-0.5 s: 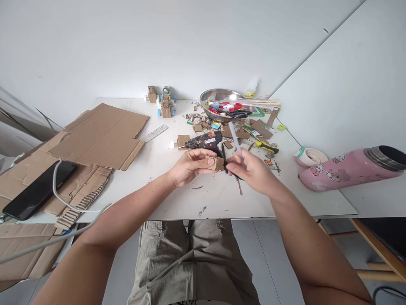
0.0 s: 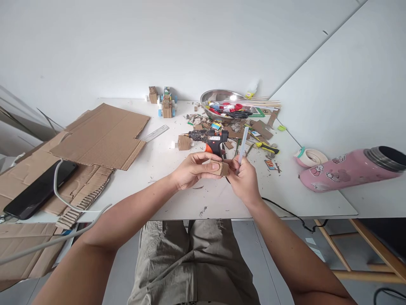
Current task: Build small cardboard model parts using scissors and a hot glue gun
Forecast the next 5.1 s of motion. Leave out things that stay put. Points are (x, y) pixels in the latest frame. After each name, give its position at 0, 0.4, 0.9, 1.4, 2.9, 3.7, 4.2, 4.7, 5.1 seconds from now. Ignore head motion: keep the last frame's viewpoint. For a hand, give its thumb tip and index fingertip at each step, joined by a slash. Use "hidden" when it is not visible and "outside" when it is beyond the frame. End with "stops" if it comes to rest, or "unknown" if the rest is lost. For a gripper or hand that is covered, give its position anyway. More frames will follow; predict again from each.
small cardboard block: (219, 169) (219, 168) (219, 170) (219, 170) (219, 171) (203, 148) (180, 131) (177, 136) (175, 137)
black hot glue gun: (211, 139) (211, 139) (211, 139) (211, 139) (211, 139) (227, 112) (238, 132) (233, 138) (232, 138)
translucent glue stick: (243, 147) (250, 147) (259, 150) (251, 143) (246, 139) (278, 113) (305, 136) (300, 139) (294, 140)
left hand: (222, 168)/(219, 161) (221, 166)/(218, 160) (222, 169)/(218, 162) (223, 170)/(219, 162) (223, 170)/(219, 163) (202, 146)/(199, 141) (171, 126)/(173, 117) (174, 129)/(172, 121) (173, 129)/(169, 122)
right hand: (210, 163)/(236, 168) (251, 156)/(253, 172) (252, 147)/(240, 148) (259, 139)/(253, 151) (239, 136)/(246, 149) (220, 121)/(212, 132) (243, 137)/(221, 149) (236, 143)/(223, 162) (234, 143)/(217, 156)

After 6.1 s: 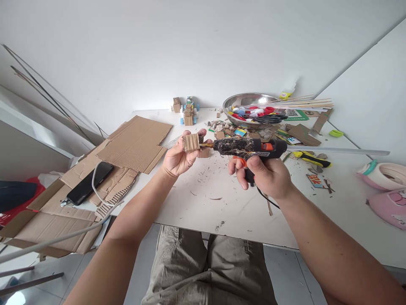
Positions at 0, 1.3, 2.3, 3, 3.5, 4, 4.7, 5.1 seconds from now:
small cardboard block: (192, 142) (212, 155) (217, 155) (220, 154) (220, 157) (221, 155) (219, 155) (216, 154)
translucent glue stick: (339, 150) (331, 200) (318, 212) (313, 208) (304, 208) (306, 210) (318, 197) (315, 194)
left hand: (188, 135)/(184, 121) (206, 145)/(205, 142) (214, 149)/(208, 145) (216, 146)/(210, 145) (216, 147)/(214, 153) (225, 160)/(217, 152) stops
right hand: (253, 156)/(240, 169) (217, 165)/(228, 156) (209, 162)/(226, 152) (210, 160)/(228, 150) (207, 160)/(227, 152) (208, 159)/(230, 151) (214, 155)/(228, 147) (220, 153)/(225, 152)

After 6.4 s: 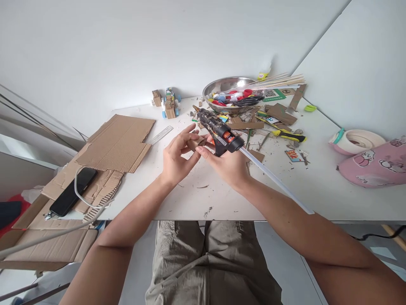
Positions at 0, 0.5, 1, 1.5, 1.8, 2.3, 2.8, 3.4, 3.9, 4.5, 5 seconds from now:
black hot glue gun: (219, 131) (222, 131) (222, 133) (227, 124) (226, 124) (225, 126) (223, 125) (223, 123) (228, 124) (231, 126) (231, 126)
translucent glue stick: (276, 180) (274, 186) (271, 189) (284, 159) (282, 154) (280, 153) (276, 147) (282, 132) (285, 145) (290, 163) (288, 163)
left hand: (202, 149)/(197, 138) (203, 149)/(197, 138) (201, 150)/(196, 140) (201, 149)/(196, 140) (199, 148)/(197, 141) (197, 147)/(197, 142) (199, 148)/(199, 142) (203, 155)/(199, 144) (200, 154)/(198, 138) (199, 152)/(187, 132) (199, 152)/(189, 133)
right hand: (193, 145)/(200, 139) (189, 146)/(201, 139) (190, 147)/(201, 139) (199, 136)/(206, 139) (200, 136)/(204, 141) (198, 134)/(203, 142) (197, 138)/(207, 142) (204, 147)/(210, 141) (195, 150)/(206, 141) (195, 150)/(210, 138) (194, 151)/(209, 138)

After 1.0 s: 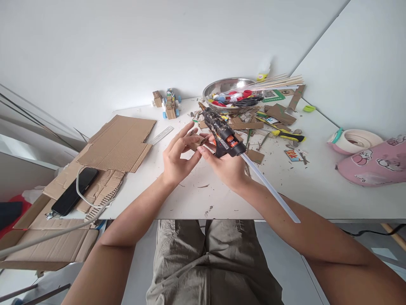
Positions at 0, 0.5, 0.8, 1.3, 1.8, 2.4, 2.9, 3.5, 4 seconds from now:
black hot glue gun: (223, 133) (227, 124) (226, 124) (225, 126) (224, 125) (224, 123) (228, 124) (231, 126) (231, 126)
translucent glue stick: (270, 187) (284, 158) (281, 153) (279, 152) (275, 146) (281, 131) (284, 144) (289, 162) (288, 162)
left hand: (201, 149)/(197, 140) (201, 149)/(197, 140) (200, 148)/(198, 141) (197, 147)/(197, 142) (200, 147)/(199, 142) (203, 155)/(199, 143) (200, 154)/(199, 138) (200, 151)/(188, 132) (200, 152)/(190, 133)
right hand: (191, 146)/(201, 139) (199, 136)/(206, 139) (201, 136)/(205, 141) (198, 134)/(204, 142) (198, 138)/(207, 142) (205, 147)/(211, 141) (196, 150)/(207, 141) (196, 150)/(210, 138) (195, 151)/(209, 138)

